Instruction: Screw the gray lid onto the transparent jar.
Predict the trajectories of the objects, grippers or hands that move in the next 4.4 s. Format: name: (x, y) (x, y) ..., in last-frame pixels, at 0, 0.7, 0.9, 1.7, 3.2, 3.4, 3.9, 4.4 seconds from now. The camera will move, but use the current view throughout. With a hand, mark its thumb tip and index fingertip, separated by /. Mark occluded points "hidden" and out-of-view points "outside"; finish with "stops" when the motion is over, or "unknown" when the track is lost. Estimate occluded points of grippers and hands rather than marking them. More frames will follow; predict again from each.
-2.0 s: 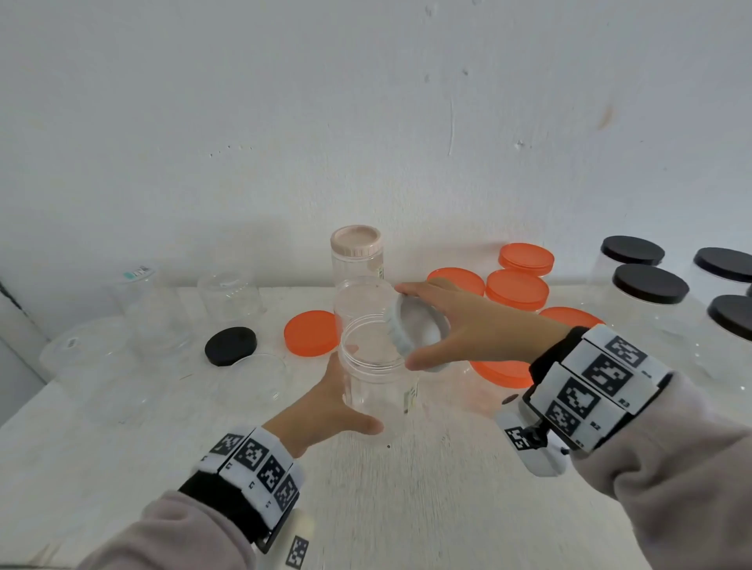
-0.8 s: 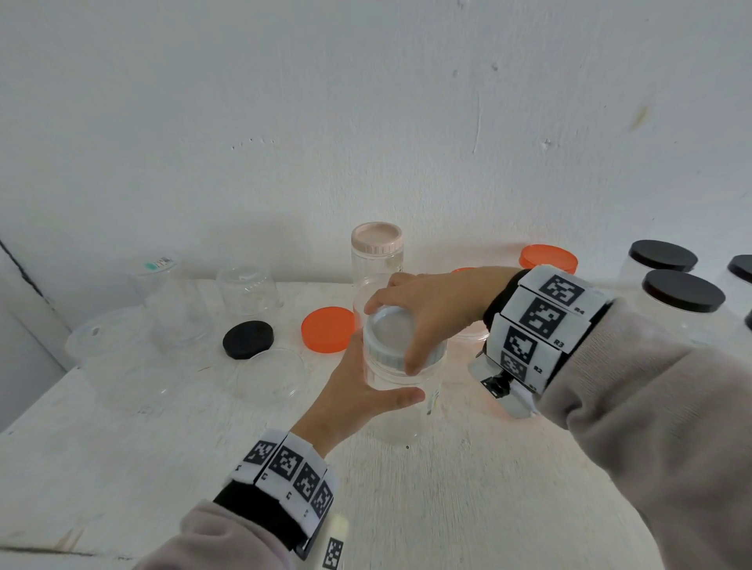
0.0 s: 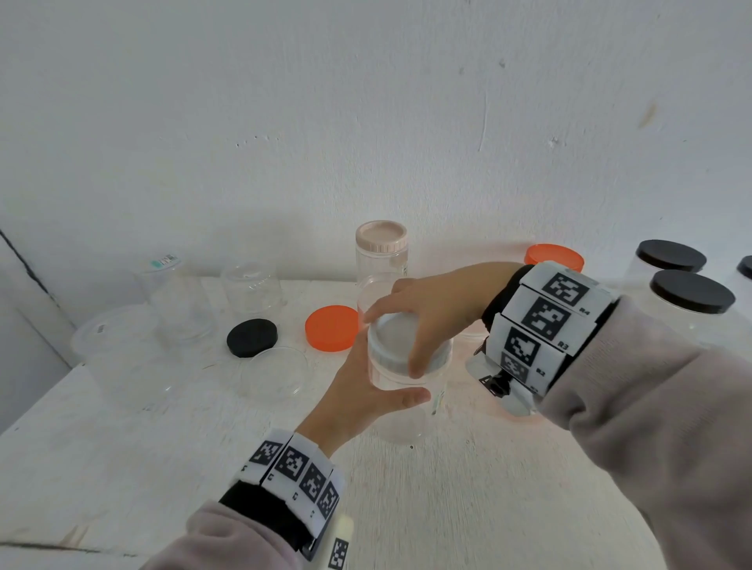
left hand: (430, 395)/(396, 316) (428, 395)/(396, 319) (429, 395)/(394, 318) (428, 394)/(396, 321) (430, 395)/(394, 319) (430, 395)/(396, 322) (433, 395)/(396, 319) (299, 355)/(290, 316)
right hand: (402, 380)/(361, 318) (371, 360)/(388, 315) (392, 374)/(365, 313) (376, 361)/(382, 318) (390, 379)/(363, 311) (385, 378)/(371, 307) (371, 364)/(375, 309) (374, 366)/(383, 305)

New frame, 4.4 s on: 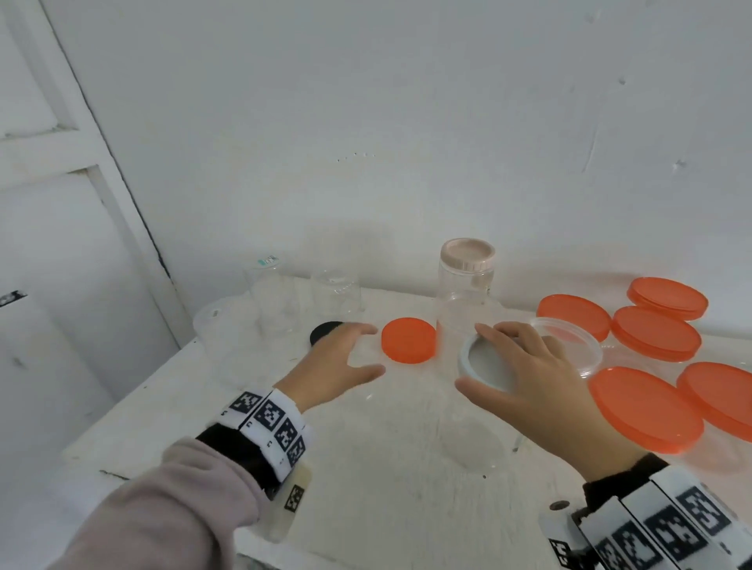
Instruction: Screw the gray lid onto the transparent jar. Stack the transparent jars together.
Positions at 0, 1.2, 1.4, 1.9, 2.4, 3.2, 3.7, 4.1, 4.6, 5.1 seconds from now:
gray lid: (496, 363) (382, 253) (376, 252) stops
transparent jar with colorful label: (483, 421) (377, 289) stops
wide transparent tub: (234, 341) (234, 341) (234, 341) (234, 341) (234, 341) (230, 342) (276, 333) (361, 341) (423, 372) (429, 387)
clear round lid: (349, 377) (349, 377) (349, 377) (349, 377) (349, 377) (367, 386) (409, 391) (470, 380) (529, 394) (523, 390)
left hand: (380, 362)/(374, 323) (253, 316)/(233, 300) (253, 316)/(233, 298) (254, 316)/(233, 300) (254, 316)/(233, 299) (259, 333)/(227, 300) (260, 324)/(232, 296) (341, 355)/(321, 346) (429, 388)/(397, 377) (430, 403)/(405, 397)
right hand: (460, 385)/(470, 324) (356, 274)/(384, 228) (355, 270)/(383, 235) (361, 260)/(381, 245) (327, 307)/(329, 279) (339, 412)/(341, 355) (386, 398)/(380, 352) (464, 382)/(446, 334) (525, 400)/(502, 342) (511, 402)/(492, 338)

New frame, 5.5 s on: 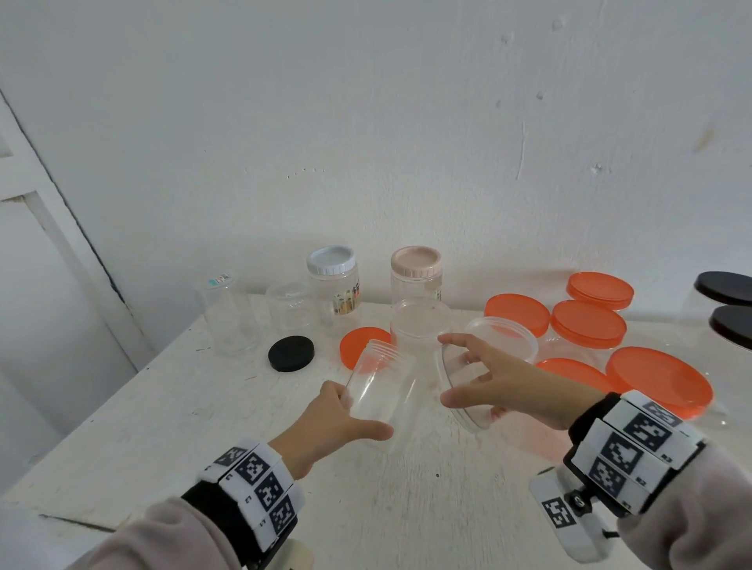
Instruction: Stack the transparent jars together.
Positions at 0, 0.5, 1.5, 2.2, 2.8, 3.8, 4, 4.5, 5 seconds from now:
wide transparent tub: (381, 390) (392, 392) (392, 432) stops
clear round lid: (464, 384) (461, 376) (393, 394) stops
left hand: (391, 429)/(354, 395) (397, 446)/(364, 376) (406, 442)/(395, 374) (405, 443)/(392, 376) (406, 443)/(391, 370) (405, 444)/(395, 375) (407, 442)/(393, 367) (407, 443)/(388, 370) (411, 444)/(382, 369)
right hand: (439, 399)/(434, 335) (431, 393)/(431, 326) (387, 430)/(352, 357) (361, 434)/(357, 366) (368, 438)/(369, 358) (362, 422)/(370, 364) (382, 438)/(350, 361) (360, 424)/(366, 352) (356, 416)/(379, 348)

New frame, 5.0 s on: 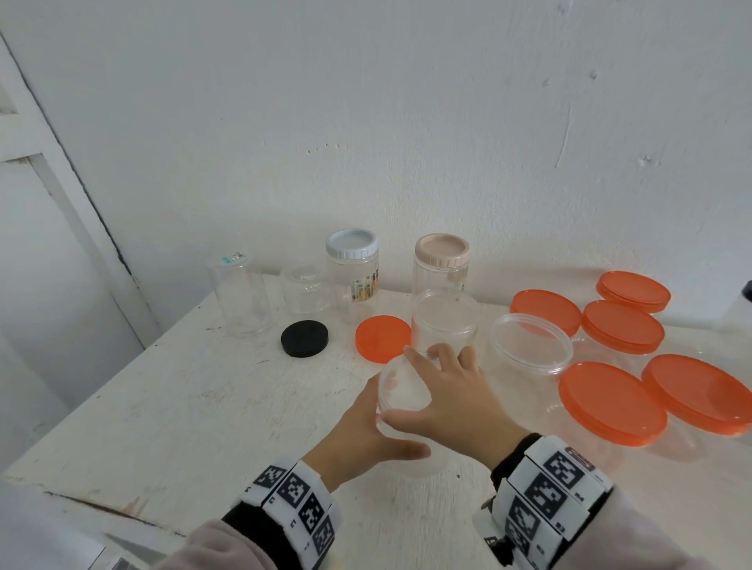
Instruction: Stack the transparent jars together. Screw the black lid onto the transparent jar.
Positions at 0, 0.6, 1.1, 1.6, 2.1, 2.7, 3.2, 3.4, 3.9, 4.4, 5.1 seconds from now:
wide transparent tub: (416, 435) (394, 430) (422, 421) (424, 416) (431, 410) (437, 381) stops
clear round lid: (419, 390) (393, 399) (422, 392) (424, 386) (433, 381) (438, 361) stops
black lid: (304, 338) (304, 338) (311, 334) (304, 350) (255, 368) (169, 381) (131, 386) (134, 391) (132, 386) (142, 358) (224, 331)
tall transparent jar with teal sticker: (241, 295) (241, 295) (241, 295) (241, 295) (241, 295) (241, 295) (241, 295) (240, 297) (243, 303) (258, 335) (317, 401)
left hand: (439, 446)/(409, 364) (389, 435)/(394, 370) (322, 344)/(308, 319) (318, 363)/(299, 336) (276, 383)/(254, 347) (196, 395)/(171, 354) (158, 403)/(135, 365) (159, 410)/(137, 370) (153, 399)/(133, 358) (150, 361)/(131, 322) (245, 338)/(214, 286)
right hand: (380, 412)/(404, 341) (384, 411)/(409, 344) (382, 414)/(404, 343) (384, 413)/(404, 343) (383, 396)/(408, 338) (243, 311)/(253, 279) (217, 293)/(235, 269) (215, 297)/(234, 265) (227, 308)/(269, 271) (272, 334)/(289, 358) (319, 482)/(327, 400)

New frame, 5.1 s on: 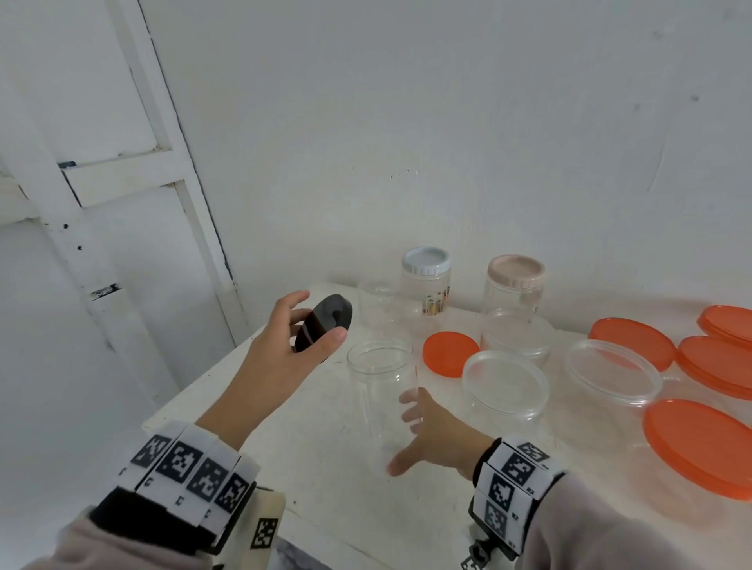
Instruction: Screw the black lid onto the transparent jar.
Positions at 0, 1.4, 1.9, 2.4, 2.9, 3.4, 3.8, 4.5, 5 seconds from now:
black lid: (323, 324) (389, 376) (393, 375) (400, 374) stops
tall transparent jar with teal sticker: (385, 403) (392, 430) (397, 429) (403, 429) stops
left hand: (340, 332)/(315, 288) (398, 407)/(363, 322) (412, 428)/(393, 354) (412, 428)/(400, 359) (417, 426)/(399, 357) stops
right hand: (386, 473)/(395, 401) (391, 425)/(403, 326) (380, 403)/(363, 344) (394, 403)/(367, 356) (367, 400)/(390, 355) (365, 400)/(395, 354) (370, 404)/(394, 355) (382, 408)/(382, 354) (381, 409)/(384, 354)

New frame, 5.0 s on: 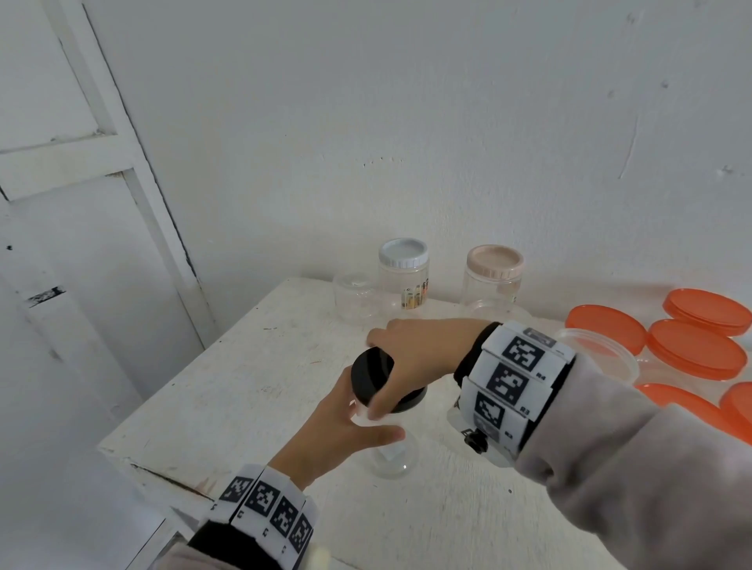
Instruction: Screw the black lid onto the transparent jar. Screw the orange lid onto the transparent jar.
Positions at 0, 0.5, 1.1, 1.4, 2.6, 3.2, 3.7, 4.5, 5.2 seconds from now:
black lid: (388, 380) (388, 379) (386, 380) (388, 380) (385, 379) (387, 379) (390, 363) (391, 378) outside
tall transparent jar with teal sticker: (389, 433) (389, 432) (388, 432) (389, 433) (386, 433) (390, 429) (396, 405) (399, 412) (707, 479)
left hand: (405, 431)/(381, 360) (406, 431)/(380, 359) (404, 430)/(380, 362) (406, 429)/(381, 359) (404, 430)/(382, 358) (379, 437)/(382, 372) (361, 302)/(348, 278) (363, 302)/(330, 271) unknown
right hand: (366, 416)/(366, 355) (363, 417)/(369, 353) (375, 421)/(352, 359) (347, 408)/(381, 363) (354, 411)/(376, 361) (350, 400)/(370, 335) (353, 391)/(373, 327) (359, 409)/(369, 334) outside

